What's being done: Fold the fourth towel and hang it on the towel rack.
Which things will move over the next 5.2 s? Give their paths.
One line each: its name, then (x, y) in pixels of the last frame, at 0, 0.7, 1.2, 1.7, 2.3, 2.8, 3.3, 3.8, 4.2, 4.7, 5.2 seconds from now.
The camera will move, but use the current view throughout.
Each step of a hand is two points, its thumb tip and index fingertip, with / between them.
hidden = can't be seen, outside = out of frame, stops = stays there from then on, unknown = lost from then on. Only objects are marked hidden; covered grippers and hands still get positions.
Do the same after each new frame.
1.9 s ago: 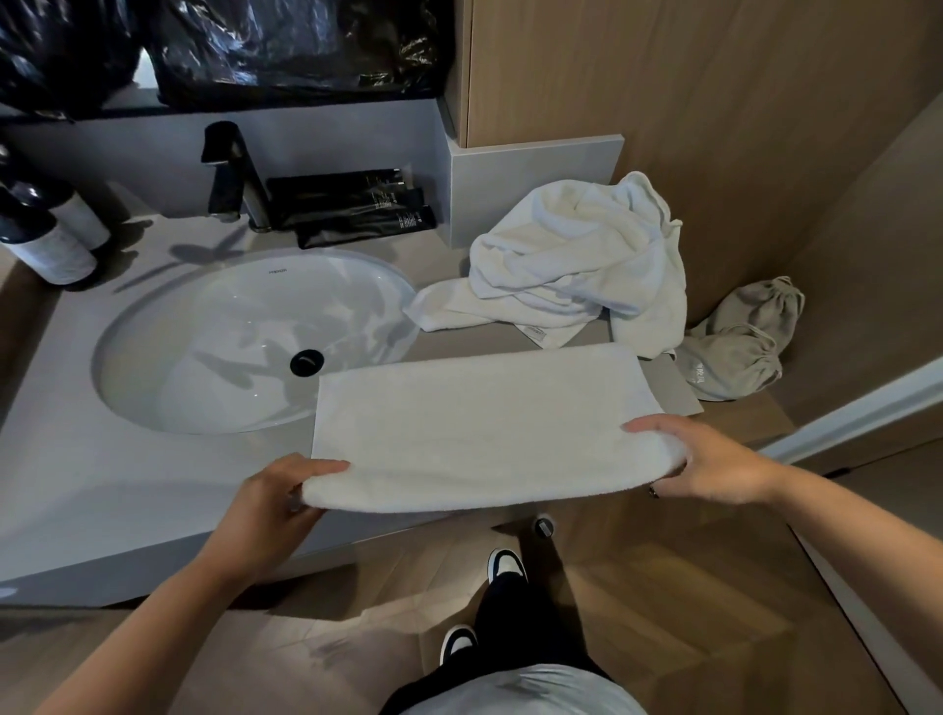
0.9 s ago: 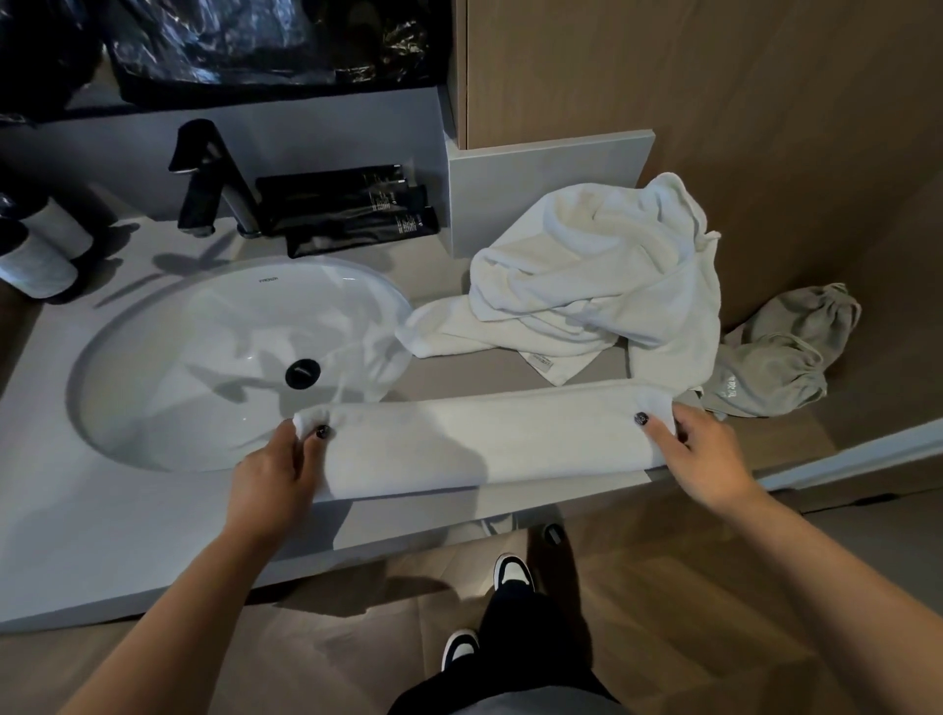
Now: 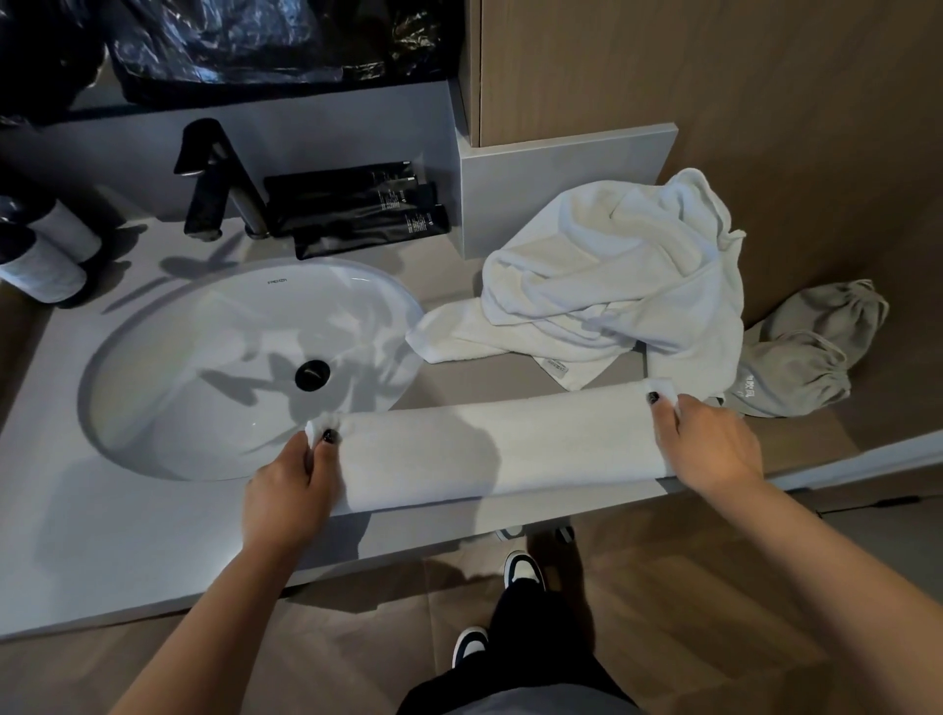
folded white towel: (492, 448) (502, 447) (496, 450) (504, 450) (510, 449) (505, 447) (523, 489) (575, 554) (726, 620) outside outside
left hand: (324, 438)/(317, 477) (453, 439)/(449, 410) (419, 449)/(391, 401) (395, 461)/(348, 403) (499, 476)/(492, 417) (469, 466)/(441, 410) (530, 472)/(504, 439) (563, 543)/(531, 522) (735, 555)/(700, 527) outside outside
right hand: (663, 395)/(682, 431) (587, 424)/(577, 377) (523, 448)/(549, 386) (610, 445)/(655, 379) (546, 466)/(535, 410) (590, 451)/(608, 391) (577, 530)/(651, 497) (601, 529)/(611, 511) (767, 643)/(738, 557) outside outside

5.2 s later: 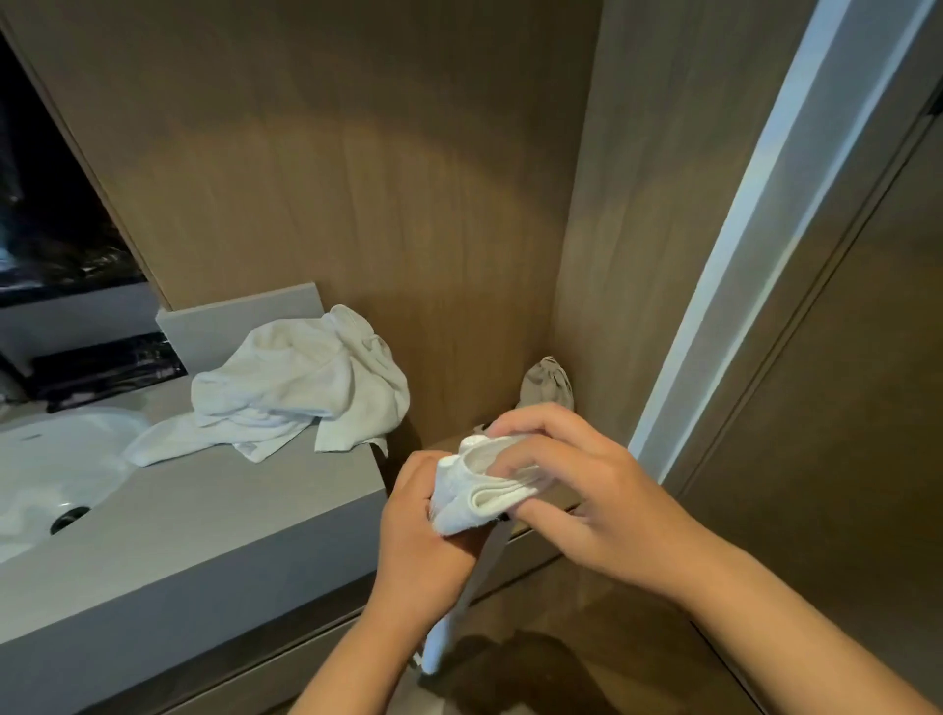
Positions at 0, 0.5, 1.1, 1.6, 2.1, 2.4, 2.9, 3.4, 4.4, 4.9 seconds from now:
folded white towel: (471, 509) (513, 577) (527, 534) (547, 487) (601, 102) outside outside outside outside outside
left hand: (494, 498)/(479, 466) (508, 507)/(532, 485) (511, 480)/(533, 489) (519, 347)/(526, 330) (639, 100)/(601, 59) outside outside outside outside outside
right hand: (505, 498)/(487, 466) (567, 507)/(549, 501) (562, 517)/(548, 493) (554, 415)/(557, 363) outside outside unknown

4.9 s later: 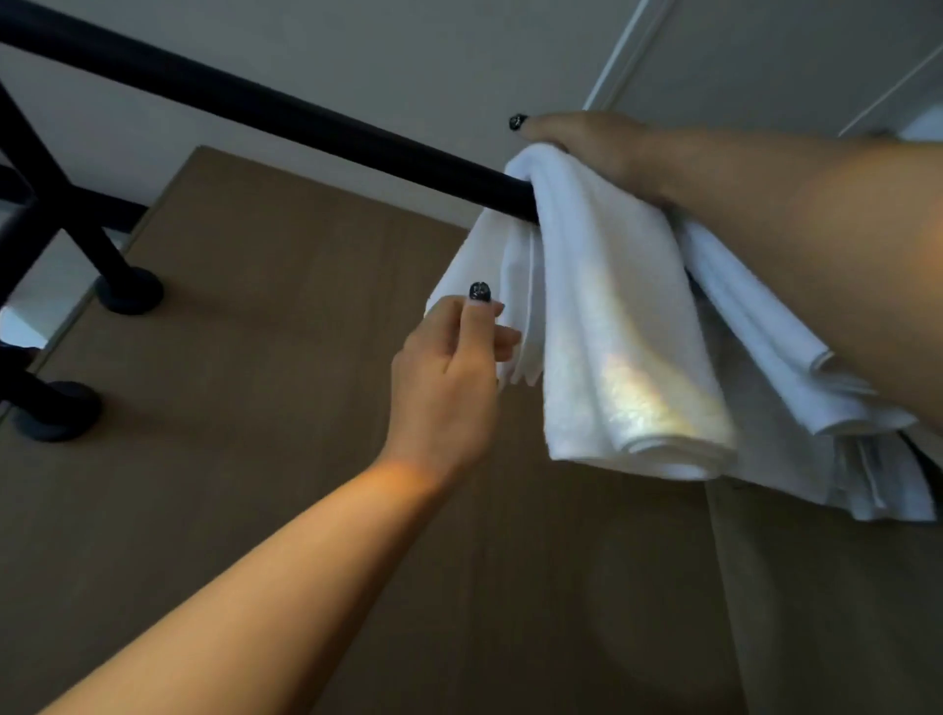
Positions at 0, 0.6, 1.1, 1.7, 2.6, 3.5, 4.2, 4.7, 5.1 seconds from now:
folded white towel: (597, 295) (614, 297) (674, 249) (593, 302) (621, 276) (602, 311) (598, 289) (608, 287) (652, 276)
left hand: (486, 291)/(512, 309) (552, 293)/(526, 297) (534, 313)/(506, 298) (590, 301)/(573, 304) (639, 227)/(591, 261) (613, 341)/(592, 314) (592, 372)/(591, 351) (597, 360)/(601, 367) (626, 365)/(645, 396)

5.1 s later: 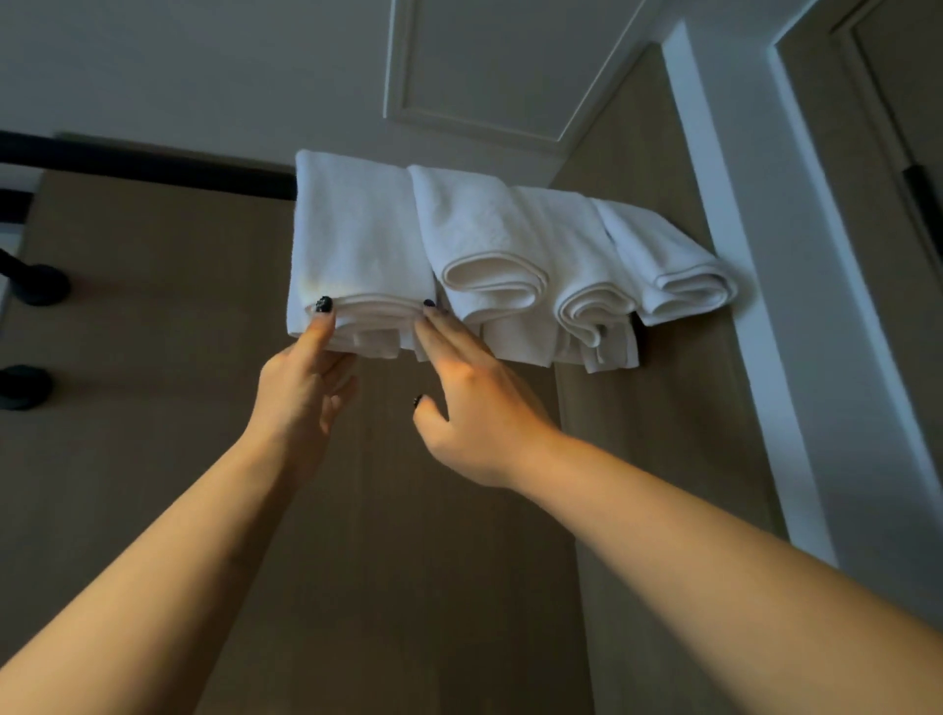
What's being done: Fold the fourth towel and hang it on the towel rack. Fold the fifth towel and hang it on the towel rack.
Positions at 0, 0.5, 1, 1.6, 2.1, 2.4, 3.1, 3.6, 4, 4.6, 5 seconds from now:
folded white towel: (361, 248) (344, 290) (344, 290) hidden hidden hidden hidden hidden hidden hidden hidden
left hand: (336, 311)/(359, 326) (207, 380)/(202, 413) outside outside outside outside outside outside outside outside outside
right hand: (420, 393)/(421, 309) (340, 444)/(343, 338) outside/(170, 666) outside outside outside outside outside outside outside outside

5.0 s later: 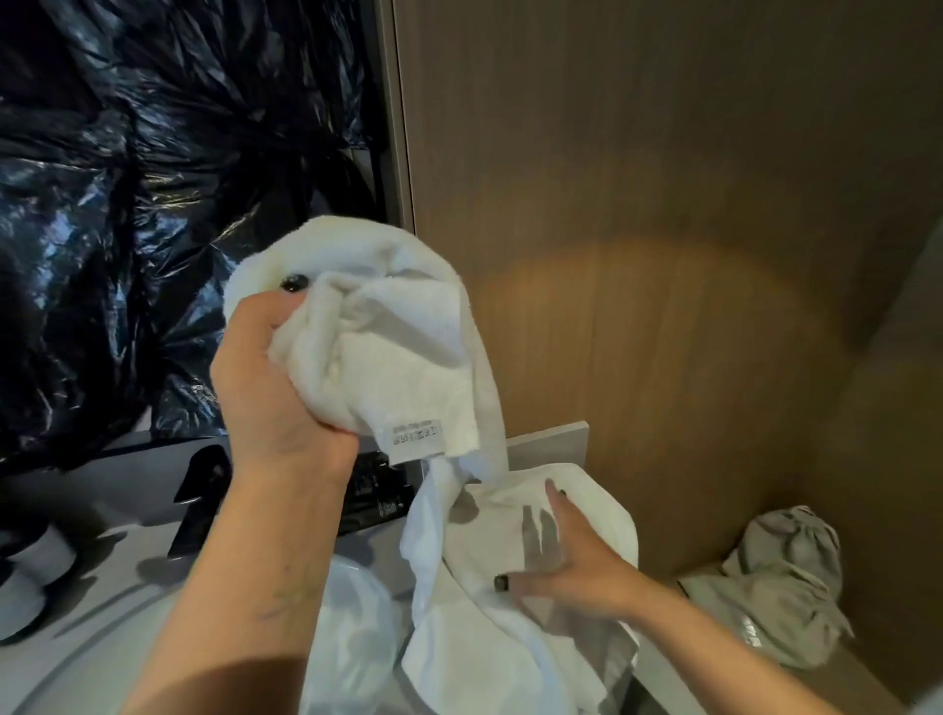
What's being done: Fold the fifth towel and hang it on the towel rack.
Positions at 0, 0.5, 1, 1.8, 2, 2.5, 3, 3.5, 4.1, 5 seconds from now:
white towel with label: (390, 346) (621, 335) (695, 394) (526, 504) (523, 509) (571, 514) (814, 577) outside outside outside
crumpled white towel: (523, 597) (523, 597) (509, 587) (470, 616) (468, 615) (493, 596) stops
left hand: (315, 310)/(287, 355) (514, 372)/(446, 317) (575, 637)/(523, 524) (515, 649)/(512, 616) (514, 643)/(505, 609) (545, 623)/(526, 570) (636, 562)/(624, 548) (892, 686)/outside outside unknown
right hand: (493, 593)/(539, 475) (678, 227)/(725, 160) (730, 300)/(756, 216) (568, 542)/(562, 465) (561, 556)/(564, 487) (573, 506)/(579, 469) (801, 537)/(796, 497) outside outside outside

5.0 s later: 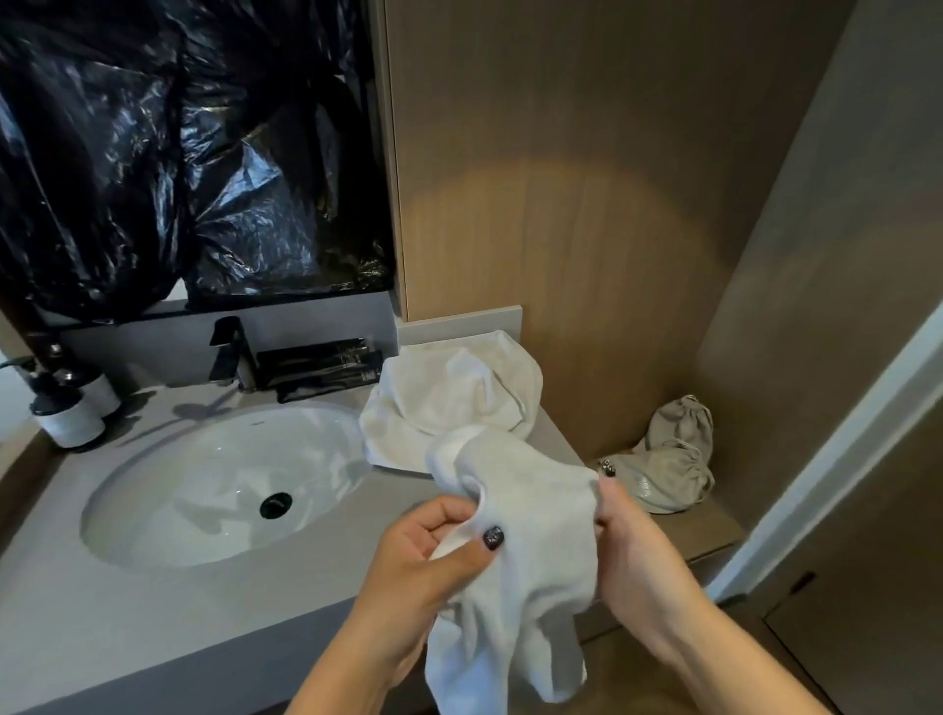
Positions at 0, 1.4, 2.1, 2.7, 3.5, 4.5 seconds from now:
white towel with label: (516, 553) (542, 605) (584, 621) (707, 660) outside (767, 714)
left hand: (510, 549)/(501, 528) (465, 504)/(480, 530) (493, 480)/(492, 478) (508, 565)/(486, 567) (841, 618)/(883, 665) (668, 551)/(665, 555)
right hand: (586, 477)/(546, 490) (600, 500)/(593, 500) (686, 459)/(695, 475) (822, 503)/(814, 521) (857, 640)/(855, 624) (792, 545)/(858, 612)

